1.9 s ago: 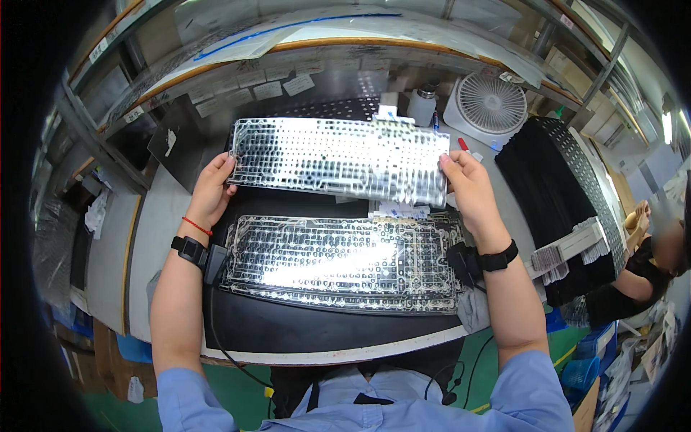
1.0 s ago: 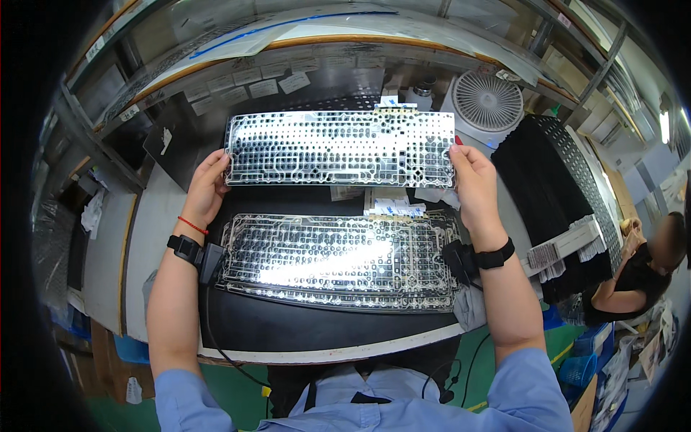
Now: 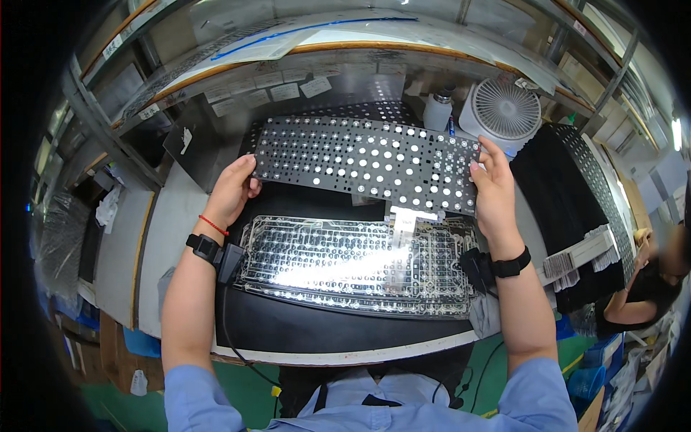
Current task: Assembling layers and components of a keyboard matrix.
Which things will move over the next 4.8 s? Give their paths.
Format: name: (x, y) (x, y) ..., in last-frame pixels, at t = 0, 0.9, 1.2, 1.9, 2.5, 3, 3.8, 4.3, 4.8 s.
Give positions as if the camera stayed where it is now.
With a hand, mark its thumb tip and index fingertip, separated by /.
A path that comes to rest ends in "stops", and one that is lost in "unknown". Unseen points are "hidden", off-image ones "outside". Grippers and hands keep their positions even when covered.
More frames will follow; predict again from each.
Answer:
keyboard membrane sheet with black backing: (365, 161) (334, 119) stops
keyboard membrane sheet with black backing: (354, 255) (356, 249) (364, 239) (382, 249) (368, 237) (353, 169) (358, 155) (353, 173) (361, 160)
left hand: (251, 159)/(262, 159) (239, 155)/(245, 149) (246, 156)/(264, 155) (252, 164)/(273, 164) (271, 186)/(282, 171) (254, 158)/(263, 160) (248, 158)/(255, 155) (251, 161)/(258, 151) (255, 159)/(264, 162)
right hand: (472, 165)/(477, 139) (428, 224)/(435, 213) (430, 208)/(436, 201) (417, 214)/(422, 205) (427, 203)/(434, 201) (455, 165)/(454, 170) (466, 161)/(459, 167) (470, 161)/(464, 155) (473, 161)/(471, 148)

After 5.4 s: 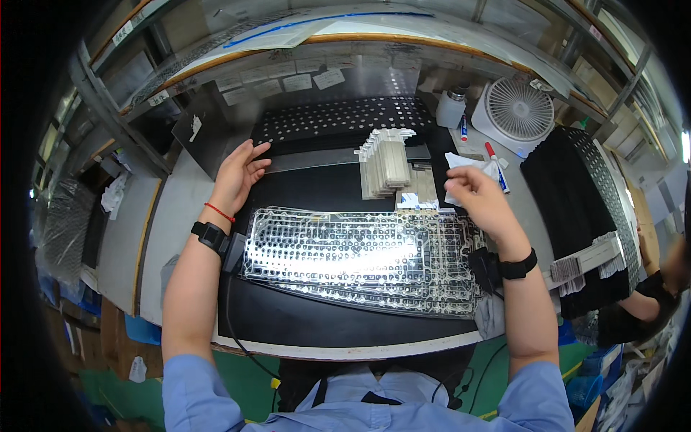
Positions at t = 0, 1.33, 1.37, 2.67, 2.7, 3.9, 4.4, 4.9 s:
keyboard membrane sheet with black backing: (351, 247) (371, 177) (370, 176) (369, 152) (370, 151) (371, 159) (368, 143) (337, 118)
left hand: (248, 144)/(256, 140) (268, 151)/(276, 153) (266, 149)/(274, 151) (256, 146)/(267, 140) (256, 147)/(267, 140) (259, 151)/(267, 141) (254, 146)/(265, 147) (250, 144)/(256, 140)
right hand: (447, 186)/(448, 177) (459, 175)/(462, 173) (462, 171)/(464, 170) (477, 158)/(467, 165) (477, 157)/(467, 165) (484, 158)/(479, 149) (484, 155)/(479, 149) (441, 199)/(446, 193)

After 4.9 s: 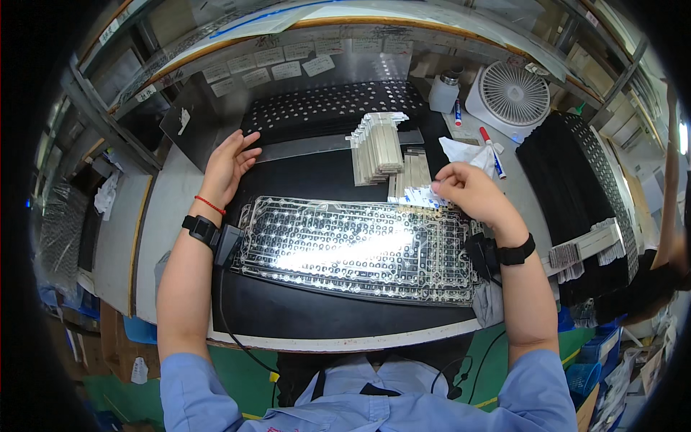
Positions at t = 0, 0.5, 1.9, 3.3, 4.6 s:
keyboard membrane sheet with black backing: (352, 240) (360, 229) (359, 219) (365, 195) (361, 145)
left hand: (239, 134)/(246, 130) (241, 137)/(248, 129) (370, 235)/(379, 220) (248, 133)/(257, 132) (234, 127)/(248, 125)
right hand: (436, 184)/(441, 178) (436, 196)/(435, 187) (412, 220)/(388, 199) (432, 179)/(433, 172) (491, 136)/(481, 136)

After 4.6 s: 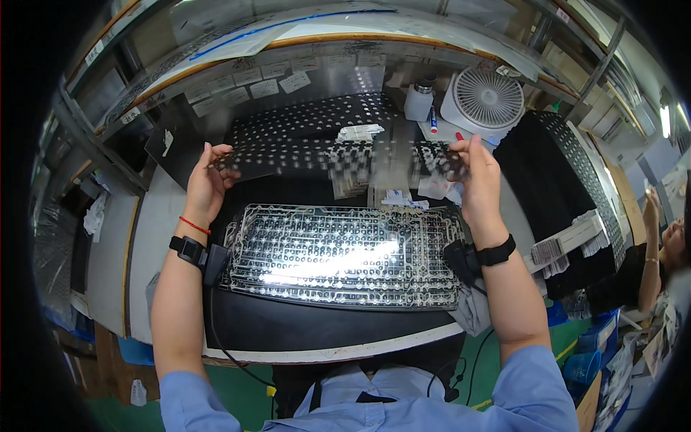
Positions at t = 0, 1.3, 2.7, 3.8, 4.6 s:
keyboard membrane sheet with black backing: (337, 160) (308, 114) stops
keyboard membrane sheet with black backing: (343, 246) (343, 246) (335, 156) (358, 151) (343, 152)
right hand: (464, 141)/(455, 141) (417, 174)/(417, 176) (444, 151)/(434, 153) (450, 148)/(447, 138) (452, 155)/(458, 130)

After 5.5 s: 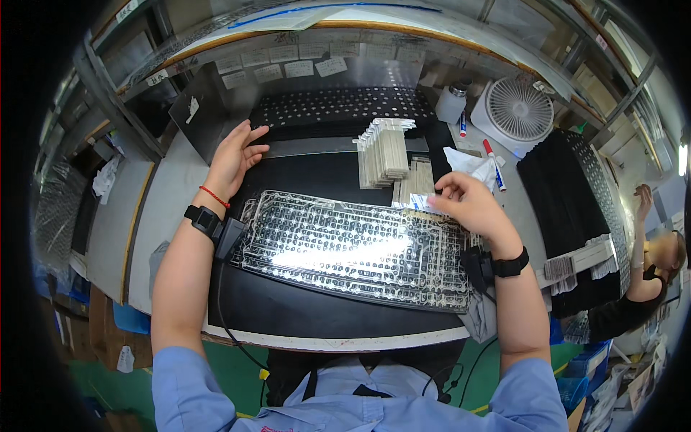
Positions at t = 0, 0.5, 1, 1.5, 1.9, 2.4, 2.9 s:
keyboard membrane sheet with black backing: (354, 238) (359, 228) (365, 185) (365, 150) (353, 167) (343, 178) (344, 183)
left hand: (246, 125)/(254, 122) (255, 129)/(269, 128) (270, 134)/(281, 139) (253, 125)/(263, 122) (301, 142)/(295, 121) (314, 161)/(301, 132) (291, 138)/(292, 140)
right hand: (430, 203)/(439, 193) (430, 208)/(443, 207) (437, 188)/(451, 184) (471, 157)/(461, 151) (462, 163)/(453, 152) (456, 165)/(445, 159) (456, 166)/(446, 161)

